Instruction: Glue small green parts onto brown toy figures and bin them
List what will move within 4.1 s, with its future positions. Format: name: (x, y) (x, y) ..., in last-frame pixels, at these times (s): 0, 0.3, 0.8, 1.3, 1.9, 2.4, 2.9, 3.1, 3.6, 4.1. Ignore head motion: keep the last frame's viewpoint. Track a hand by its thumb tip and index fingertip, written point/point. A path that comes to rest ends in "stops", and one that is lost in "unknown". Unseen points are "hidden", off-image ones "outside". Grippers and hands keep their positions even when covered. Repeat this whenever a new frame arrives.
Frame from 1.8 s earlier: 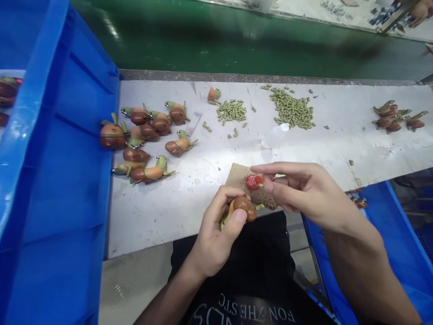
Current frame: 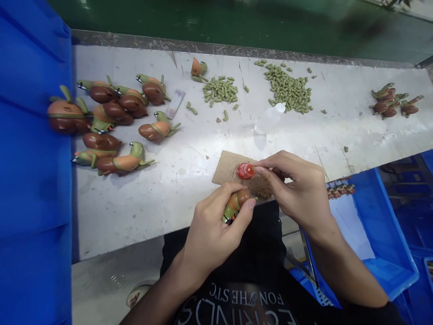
brown and green toy figure: (236, 203) (231, 202) (230, 204) (229, 204) (233, 204) (232, 203) (230, 203) (231, 203) (229, 205) (226, 208)
small green toy part: (254, 167) (255, 170) (252, 187) (250, 185) (253, 169) (255, 168) (259, 181) (252, 188) (249, 189) (244, 191)
right hand: (259, 167)/(251, 173) (257, 170)/(253, 174) (252, 182)/(253, 183) (250, 183)/(252, 182) (261, 169)/(252, 174) (267, 172)/(255, 174) (260, 177)/(261, 177) (251, 185)/(254, 185) (249, 185)/(250, 185) (246, 191)/(244, 196)

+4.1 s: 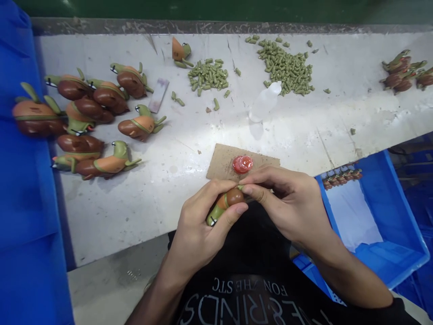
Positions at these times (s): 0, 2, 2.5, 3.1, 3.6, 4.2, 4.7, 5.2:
brown and green toy figure: (226, 203) (337, 199) (337, 199) (337, 199) (337, 199) (337, 199) (337, 199) hidden
brown and green toy figure: (140, 125) (140, 125) (157, 131) (188, 174) (207, 197) (249, 222) (246, 214) (230, 207)
small green toy part: hidden hidden hidden hidden (286, 118) (273, 202) (265, 195) (262, 160)
left hand: (248, 200)/(245, 192) (182, 160)/(169, 145) (167, 132)/(161, 127) (197, 177)/(184, 149) (197, 181)/(198, 176) (271, 201)/(264, 201) (262, 194)/(259, 207) (245, 206)/(239, 200)

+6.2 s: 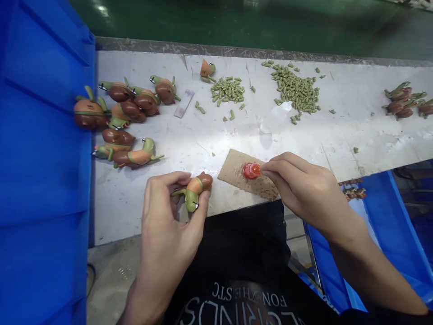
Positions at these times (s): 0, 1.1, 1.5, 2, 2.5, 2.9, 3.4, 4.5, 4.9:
brown and green toy figure: (196, 190) (225, 180) (237, 187) (241, 189) (243, 192) (244, 193) (241, 191) (232, 199) (235, 221)
small green toy part: (260, 169) (262, 172) (266, 179) (262, 182) (260, 185) (260, 187) (260, 182) (251, 200) (251, 228)
left hand: (205, 191)/(193, 180) (240, 177)/(235, 173) (251, 190)/(250, 182) (255, 194)/(255, 185) (256, 195)/(256, 187) (257, 197)/(256, 188) (248, 194)/(249, 183) (225, 191)/(241, 188) (237, 192)/(245, 204)
right hand: (273, 172)/(262, 176) (275, 175)/(261, 177) (264, 174)/(266, 177) (262, 177)/(262, 177) (262, 183)/(260, 184) (263, 184)/(259, 189) (261, 186)/(259, 186) (239, 109)/(224, 111) (246, 194)/(246, 194)

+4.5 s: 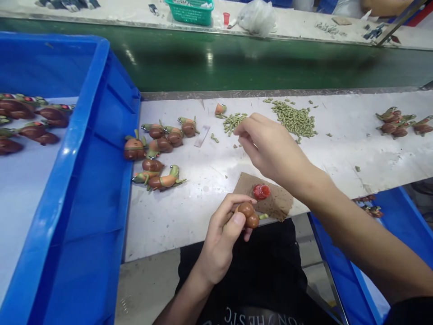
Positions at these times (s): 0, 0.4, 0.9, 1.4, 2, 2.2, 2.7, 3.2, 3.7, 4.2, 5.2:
brown and green toy figure: (246, 216) (250, 235) (253, 233) (253, 232) (253, 232) (253, 230) (252, 215) (253, 216) (254, 215) (254, 219) (301, 247)
small green toy part: (263, 217) (265, 241) hidden hidden hidden hidden (272, 215) (272, 217) (274, 217) hidden hidden
small green toy part: hidden (254, 209) (268, 218) (270, 188) (269, 190) (270, 190) (283, 197) (272, 204) (271, 204) (269, 206) hidden
left hand: (241, 209)/(253, 206) (251, 210)/(258, 220) (266, 217)/(268, 232) (255, 219)/(259, 204) (255, 219)/(257, 204) (254, 218)/(258, 203) (260, 212)/(263, 208) (264, 214)/(265, 206) (266, 213)/(266, 205) (266, 218)/(268, 208) (317, 244)/(300, 217)
right hand: (248, 140)/(236, 141) (259, 212)/(259, 211) (268, 221)/(268, 219) (277, 189)/(270, 196) (281, 193)/(273, 201) (282, 193)/(273, 199) (281, 195)/(282, 198) (271, 205)/(273, 206) (270, 205)/(272, 204) (267, 210)/(269, 209) (313, 251)/(302, 234)

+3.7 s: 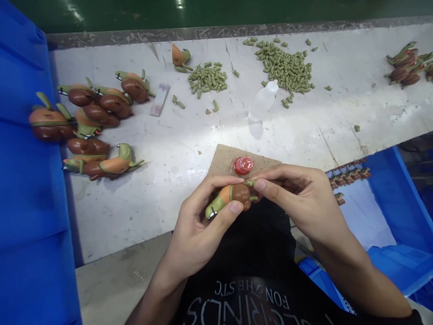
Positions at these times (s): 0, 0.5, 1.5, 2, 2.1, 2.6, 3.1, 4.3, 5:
brown and green toy figure: (229, 200) (230, 203) (288, 222) (356, 194) (351, 193) (347, 196) stops
brown and green toy figure: (110, 166) (110, 166) (110, 166) (110, 166) (110, 166) (110, 166) (110, 166) (175, 173) (199, 182)
small green toy part: hidden hidden hidden hidden hidden hidden hidden (294, 101) (268, 153)
left hand: (244, 195)/(245, 185) (246, 201)/(248, 188) (305, 217)/(289, 190) unknown
right hand: (248, 186)/(251, 184) (245, 192)/(249, 190) (302, 226)/(290, 209) (346, 184)/(349, 185) (341, 185)/(344, 185) (389, 166)/(386, 174) (283, 110)/(276, 110) (298, 104)/(290, 105) (265, 154)/(266, 157)

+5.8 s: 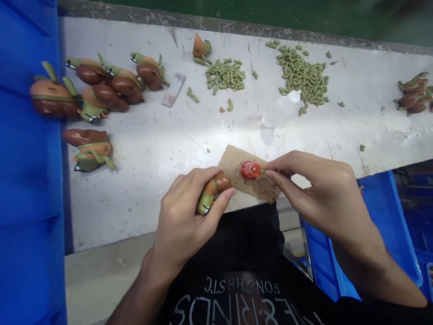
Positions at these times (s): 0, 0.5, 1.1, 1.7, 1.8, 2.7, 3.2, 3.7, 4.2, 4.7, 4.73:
brown and green toy figure: (213, 190) (215, 189) (215, 188) (225, 189) (229, 189) (239, 195) (241, 203) (193, 174) (187, 180) (205, 197) (210, 201)
small green toy part: (262, 170) (260, 171) (262, 170) (271, 181) (270, 182) (265, 188) (263, 193) (217, 167) (212, 172) (227, 206) (231, 212)
small green toy part: hidden hidden hidden hidden hidden hidden hidden hidden hidden (202, 143) (208, 150)
left hand: (227, 187)/(224, 174) (230, 187)/(226, 175) (228, 185)/(227, 174) (246, 188)/(241, 180) (253, 191)/(247, 183) (256, 201)/(254, 186) (253, 205)/(259, 189) (201, 165)/(203, 165) (197, 169)/(202, 171) (196, 163)/(213, 166) (202, 165)/(217, 170)
right hand: (271, 170)/(263, 175) (275, 177)/(261, 181) (277, 173)/(265, 175) (269, 179)/(273, 181) (267, 180)/(271, 182) (265, 186)/(264, 189) (267, 192)/(260, 197) (232, 102)/(216, 101) (190, 93)/(184, 98) (190, 146)/(189, 147) (198, 154)/(196, 153)

